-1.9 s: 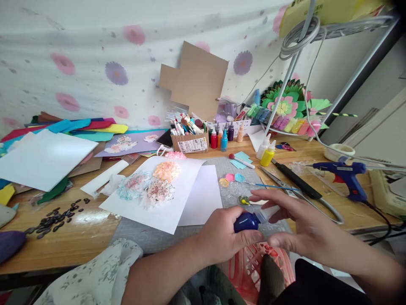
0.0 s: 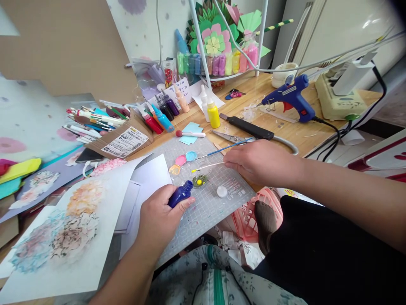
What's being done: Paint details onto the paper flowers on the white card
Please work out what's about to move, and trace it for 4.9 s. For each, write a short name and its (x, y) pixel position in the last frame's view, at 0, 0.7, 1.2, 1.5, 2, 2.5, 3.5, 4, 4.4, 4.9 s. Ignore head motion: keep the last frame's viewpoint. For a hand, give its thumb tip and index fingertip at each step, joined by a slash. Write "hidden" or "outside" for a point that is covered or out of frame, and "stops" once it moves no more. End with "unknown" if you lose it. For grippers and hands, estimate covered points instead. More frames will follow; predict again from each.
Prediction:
dark blue paint bottle: (180, 195) (181, 193) (178, 191) (176, 189) (178, 185) (177, 183) stops
left hand: (190, 196)/(177, 205) (191, 195)/(173, 206) (186, 194)/(179, 180) (182, 192)/(175, 183) (183, 187)/(179, 179) (182, 185)/(178, 181) (185, 185)/(178, 187) (183, 185)/(178, 188) stops
right hand: (229, 164)/(234, 169) (230, 165)/(237, 171) (232, 162)/(239, 169) (232, 163)/(239, 169) (232, 164)/(239, 170) (235, 165)/(238, 170) (234, 165)/(238, 170) (235, 164)/(238, 170) (239, 167)/(236, 172) (234, 165)/(230, 171)

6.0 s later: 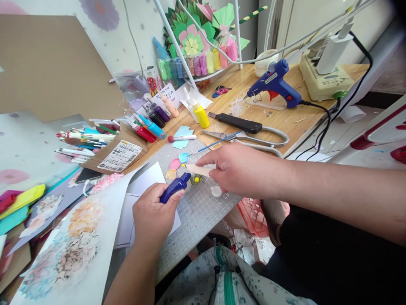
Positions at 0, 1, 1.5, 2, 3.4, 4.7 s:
dark blue paint bottle: (174, 188) (173, 187) (174, 188) (174, 188) (145, 197) (152, 202)
left hand: (180, 188)/(174, 194) (180, 188)/(173, 195) (179, 188)/(174, 194) (179, 188)/(174, 195) (149, 194)/(154, 187) (161, 201)/(159, 191)
right hand: (216, 173)/(195, 168) (213, 174)/(194, 169) (212, 174)/(194, 170) (211, 176)/(194, 172) (216, 175)/(221, 179) (209, 161)/(210, 167)

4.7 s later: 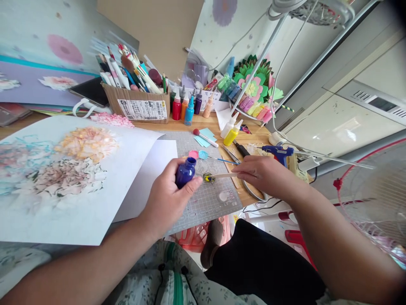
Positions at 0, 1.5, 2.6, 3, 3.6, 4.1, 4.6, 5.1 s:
dark blue paint bottle: (185, 174) (202, 203) (201, 208) stops
wooden craft stick: (230, 175) (229, 159) (230, 168) stops
left hand: (201, 178)/(192, 169) (201, 207)/(201, 200) (201, 212)/(200, 205) stops
right hand: (238, 173)/(233, 177) (226, 158)/(227, 162) (226, 167)/(228, 173) stops

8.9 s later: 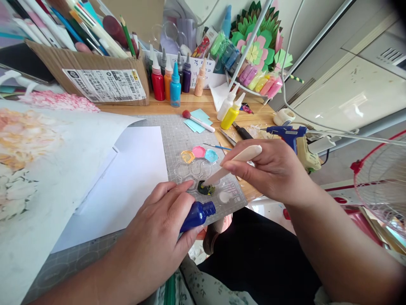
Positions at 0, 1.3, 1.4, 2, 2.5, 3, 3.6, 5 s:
dark blue paint bottle: (197, 215) (193, 215) (193, 214) (183, 204) (170, 206) (165, 253) outside (158, 252)
translucent nozzle cap: (224, 197) (224, 197) (224, 197) (223, 197) (221, 197) outside hidden (184, 297)
wooden craft stick: (232, 164) (237, 162) (235, 166) (227, 172) stops
left hand: (193, 219)/(193, 212) (194, 218)/(192, 213) (193, 218)/(193, 212) (192, 213)/(188, 200) (190, 229)/(181, 205) outside/(173, 267) unknown
right hand: (226, 163)/(226, 175) (248, 152)/(254, 151) (248, 152)/(254, 155) (228, 211)/(218, 207) (221, 213)/(214, 196) unknown

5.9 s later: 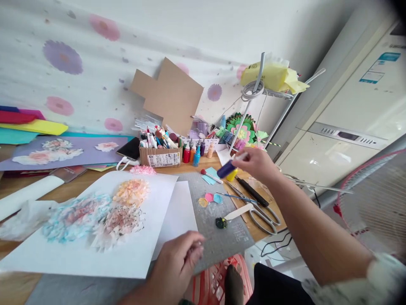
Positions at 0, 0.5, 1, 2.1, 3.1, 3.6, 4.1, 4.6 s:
dark blue paint bottle: (226, 170) (205, 154) stops
translucent nozzle cap: (240, 158) (208, 144) stops
yellow paint bottle: (232, 176) (232, 176) (232, 176) (221, 289) (193, 226) (184, 221) stops
yellow-stained nozzle cap: hidden hidden hidden (242, 281) (265, 202) (264, 206) (262, 206) (258, 206)
right hand: (228, 162)/(232, 162) (206, 147)/(210, 144) (235, 161)/(239, 159) outside/(223, 286) (254, 210)/(252, 203) (248, 208)/(250, 207) (245, 208)/(249, 208) (243, 210)/(245, 206)

